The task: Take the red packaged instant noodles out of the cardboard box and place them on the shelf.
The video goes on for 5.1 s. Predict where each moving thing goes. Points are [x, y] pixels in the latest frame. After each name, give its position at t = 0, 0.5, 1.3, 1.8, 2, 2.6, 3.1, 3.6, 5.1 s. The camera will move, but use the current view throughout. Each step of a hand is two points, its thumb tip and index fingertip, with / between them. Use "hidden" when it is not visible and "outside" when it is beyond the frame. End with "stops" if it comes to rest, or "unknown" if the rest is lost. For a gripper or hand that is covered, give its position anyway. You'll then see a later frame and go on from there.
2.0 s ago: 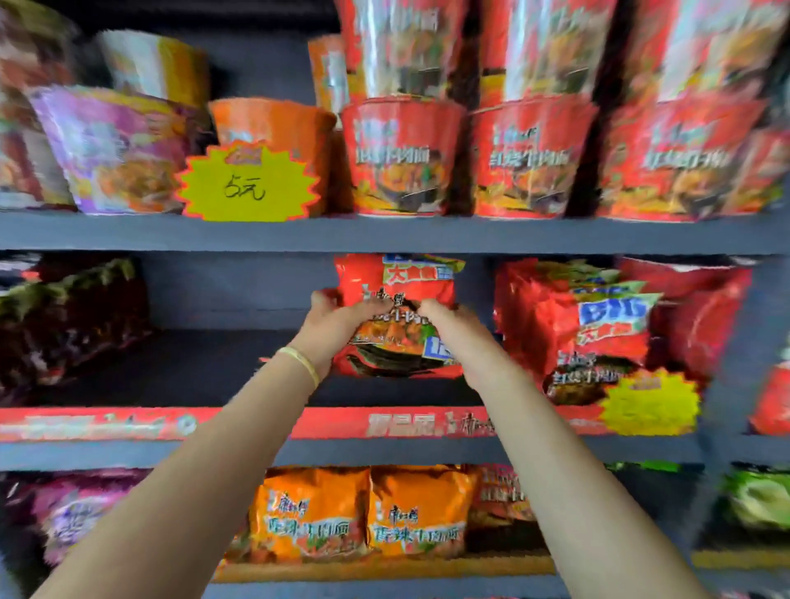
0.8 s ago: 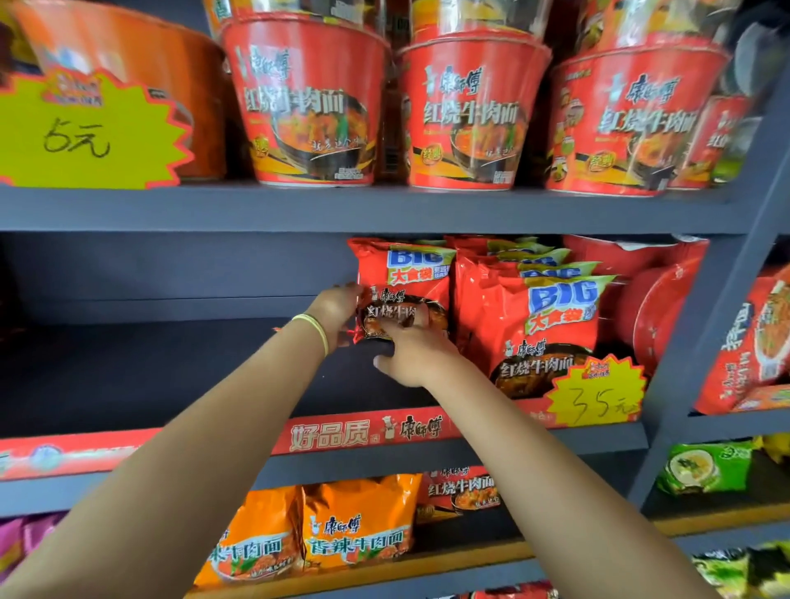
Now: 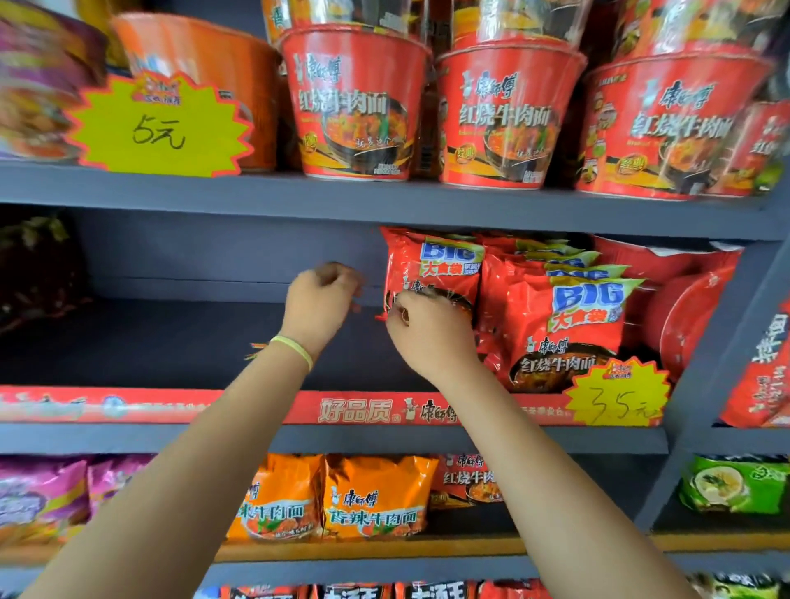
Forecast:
left hand: [351, 279]/[366, 285] outside unknown
right hand: [394, 309]/[403, 319] outside unknown

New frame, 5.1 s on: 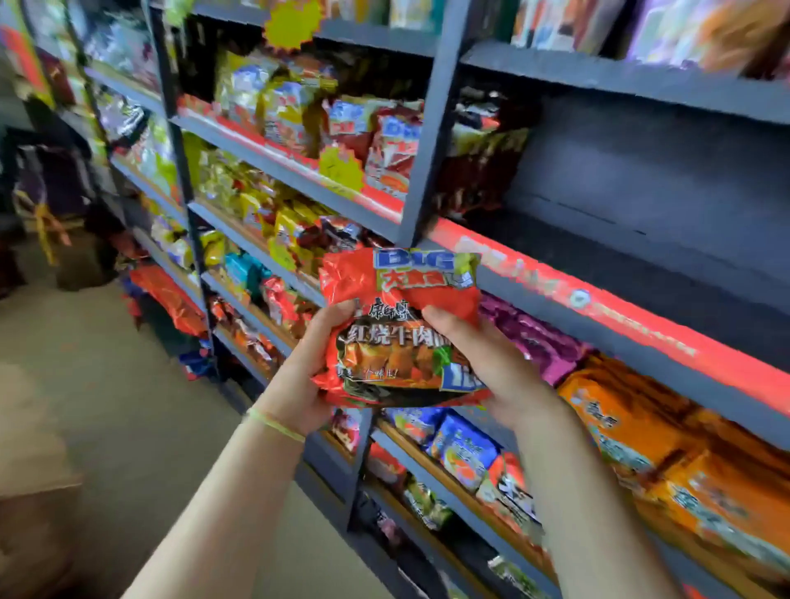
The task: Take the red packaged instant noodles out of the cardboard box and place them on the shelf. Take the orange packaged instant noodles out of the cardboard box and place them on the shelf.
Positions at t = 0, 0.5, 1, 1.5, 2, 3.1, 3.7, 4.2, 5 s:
red BIG noodle packet: [401, 327] outside outside outside outside outside outside hidden hidden
left hand: [360, 306]/[390, 317] outside outside outside outside outside outside [463, 300]/[456, 312] outside
right hand: [416, 310]/[416, 301] outside outside outside outside outside outside [492, 305]/[489, 317] outside

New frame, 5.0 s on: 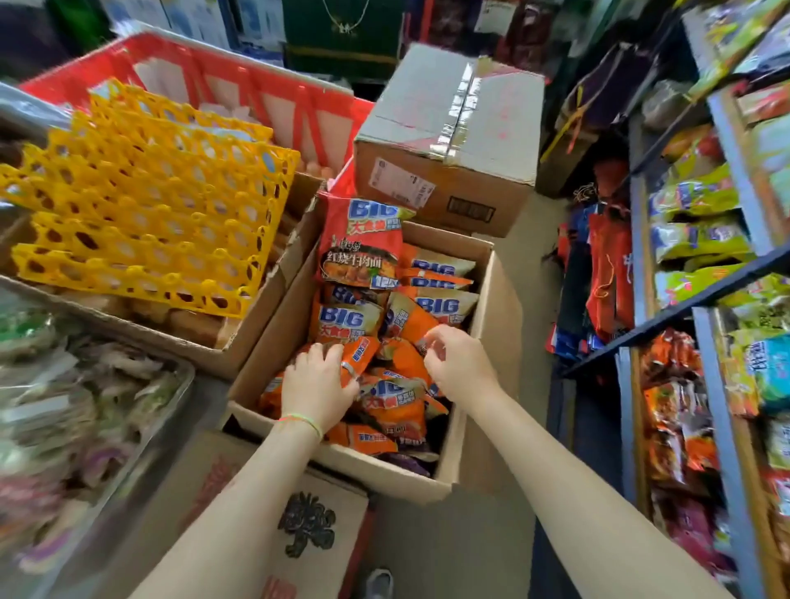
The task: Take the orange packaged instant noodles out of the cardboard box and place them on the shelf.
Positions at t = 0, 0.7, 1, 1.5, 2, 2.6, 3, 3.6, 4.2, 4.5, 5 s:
red BIG noodle packet: [362, 243] [355, 243] [355, 266] [453, 310] hidden hidden hidden hidden hidden hidden hidden
left hand: [358, 376]/[339, 347] [345, 360]/[335, 344] [342, 360]/[336, 347] [367, 324]/[374, 334] outside unknown
right hand: [427, 347]/[422, 338] [364, 260]/[398, 264] [350, 264]/[381, 275] [481, 306]/[480, 312] outside unknown

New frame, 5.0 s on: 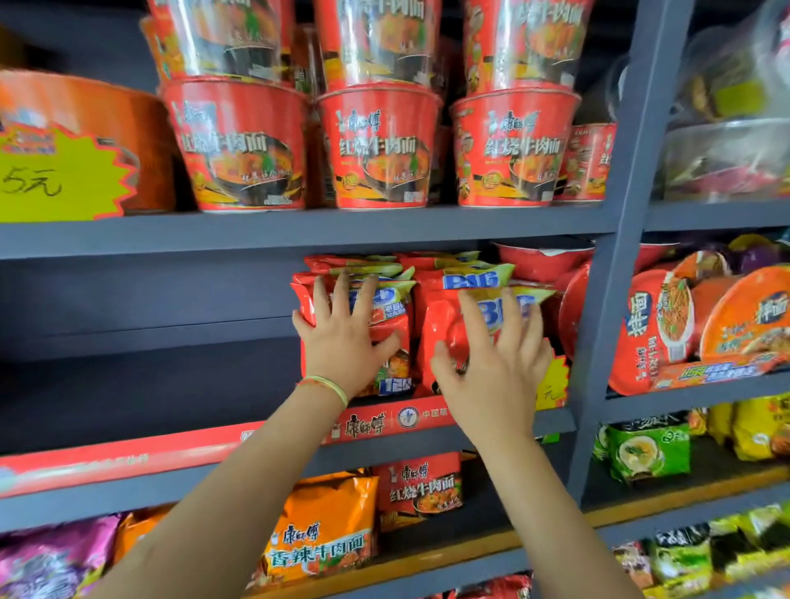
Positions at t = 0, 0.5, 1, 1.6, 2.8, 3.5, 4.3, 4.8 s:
red BIG noodle packet: [358, 336] [378, 342] [368, 339] hidden hidden hidden hidden hidden
left hand: [395, 334]/[368, 282] [416, 336]/[384, 287] [391, 329]/[357, 289] outside unknown
right hand: [443, 342]/[466, 296] [433, 327]/[450, 278] [419, 308]/[436, 284] outside unknown

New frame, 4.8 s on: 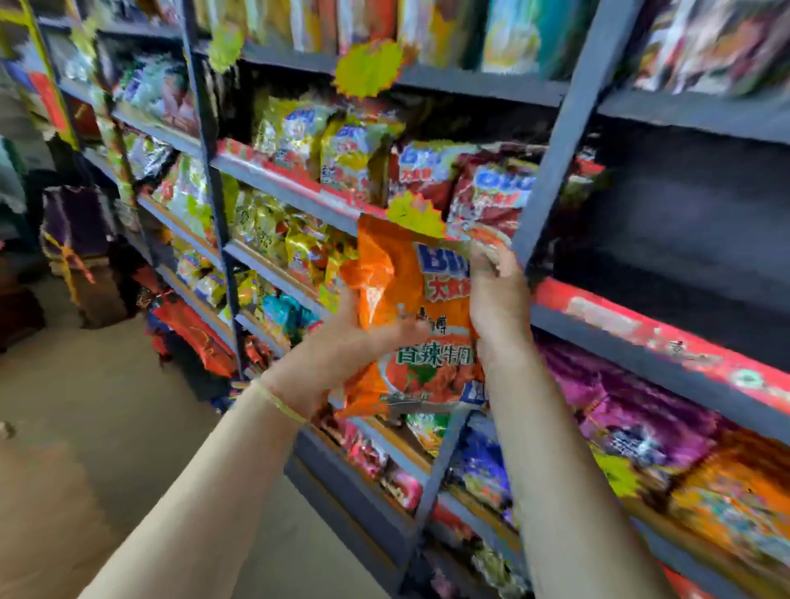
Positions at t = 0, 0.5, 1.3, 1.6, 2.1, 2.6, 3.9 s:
orange BIG noodle packet: [351, 282] [668, 235] outside outside hidden hidden hidden
orange BIG noodle packet: [417, 319] outside outside outside outside outside outside
left hand: [426, 328]/[394, 286] [651, 247]/[635, 255] outside/[789, 289] outside outside outside [723, 322]/[703, 325]
right hand: [477, 247]/[468, 247] outside outside outside outside outside outside

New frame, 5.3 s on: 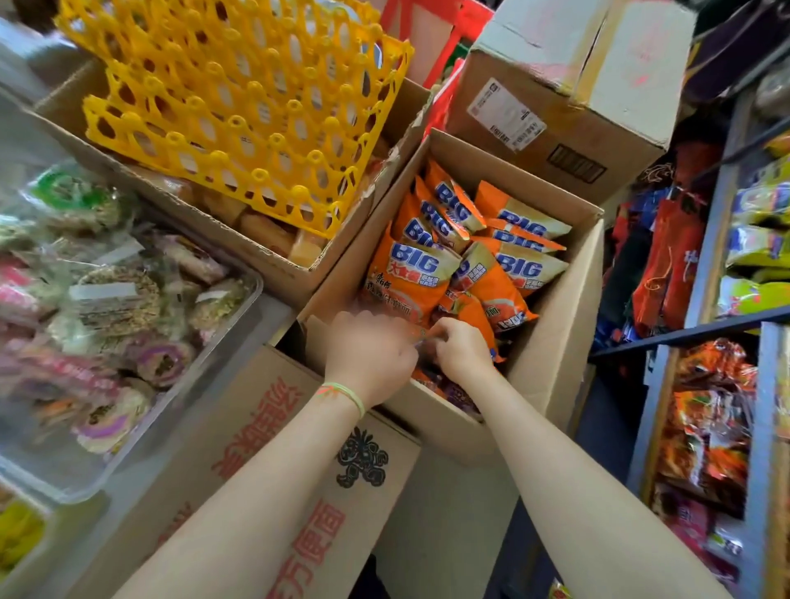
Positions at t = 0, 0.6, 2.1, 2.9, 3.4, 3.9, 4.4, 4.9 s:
orange BIG noodle packet: [432, 352] [462, 310] [416, 263] hidden hidden hidden hidden hidden
orange BIG noodle packet: [410, 278] hidden [508, 334] hidden hidden hidden hidden hidden
left hand: [402, 340]/[397, 332] [426, 301]/[406, 259] [424, 284]/[386, 270] unknown
right hand: [433, 334]/[427, 337] [524, 261]/[515, 269] [557, 310]/[556, 320] unknown

